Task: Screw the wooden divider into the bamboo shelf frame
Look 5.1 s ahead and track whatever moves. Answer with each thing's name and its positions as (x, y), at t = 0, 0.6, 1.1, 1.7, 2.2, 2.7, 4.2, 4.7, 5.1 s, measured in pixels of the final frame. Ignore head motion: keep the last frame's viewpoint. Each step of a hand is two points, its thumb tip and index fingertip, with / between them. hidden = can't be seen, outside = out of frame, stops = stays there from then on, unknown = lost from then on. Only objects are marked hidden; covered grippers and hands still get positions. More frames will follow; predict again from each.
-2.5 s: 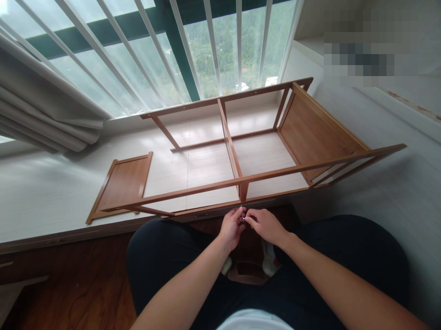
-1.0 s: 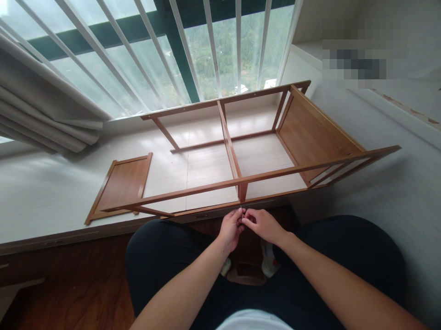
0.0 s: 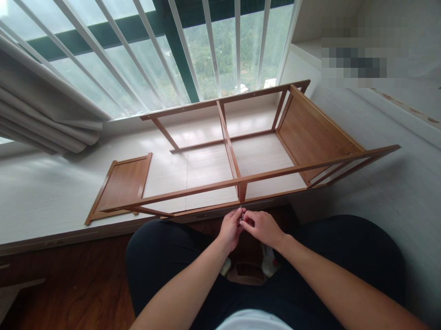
right hand: (242, 222)/(246, 225) (243, 220)/(248, 223) (246, 218)/(247, 226) (246, 214)/(246, 225) (243, 217)/(247, 225) stops

